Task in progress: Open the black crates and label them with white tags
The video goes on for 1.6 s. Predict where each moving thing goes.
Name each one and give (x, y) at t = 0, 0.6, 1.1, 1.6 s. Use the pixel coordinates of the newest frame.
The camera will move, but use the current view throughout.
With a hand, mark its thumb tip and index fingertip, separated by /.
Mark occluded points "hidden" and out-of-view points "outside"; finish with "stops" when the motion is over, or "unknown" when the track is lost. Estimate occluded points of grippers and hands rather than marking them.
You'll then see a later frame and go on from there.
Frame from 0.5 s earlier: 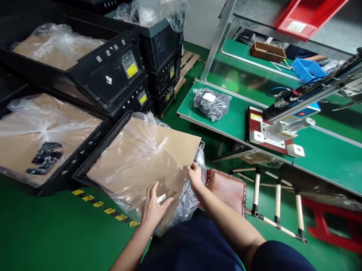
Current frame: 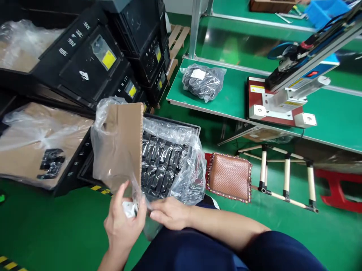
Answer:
brown cardboard sheet: (126, 147) (113, 154) (119, 152) (120, 151)
clear plastic liner bag: (122, 151) (102, 152) (102, 152) (105, 148)
small white tags: (130, 209) (122, 227) (127, 225) (130, 222)
left hand: (143, 196)/(121, 183) (134, 209)/(110, 202) (139, 209)/(119, 198) (140, 208)/(123, 199)
right hand: (149, 218)/(153, 217) (166, 184)/(166, 183) (179, 195)/(182, 194) (184, 176)/(185, 166)

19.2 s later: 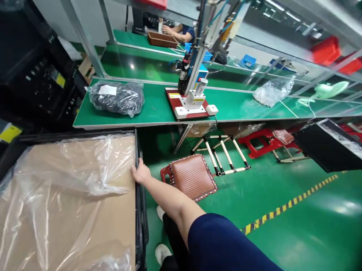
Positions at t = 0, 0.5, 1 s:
brown cardboard sheet: (76, 203) (70, 192) (70, 192)
clear plastic liner bag: (71, 196) (67, 184) (67, 184)
black plastic crate: (76, 207) (68, 198) (68, 198)
right hand: (131, 165)/(140, 159) (254, 244)/(248, 245) (237, 179)/(233, 172)

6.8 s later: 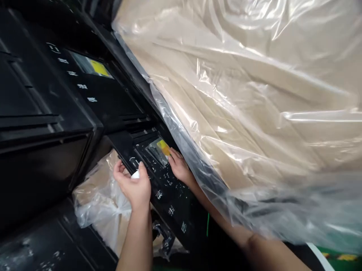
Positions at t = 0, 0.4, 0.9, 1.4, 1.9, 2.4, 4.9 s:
left hand: (142, 163)/(119, 161) (142, 163)/(120, 161) (141, 164)/(122, 161) (127, 170)/(123, 168) (139, 171)/(127, 164) (140, 176)/(125, 163) (157, 216)/(155, 204)

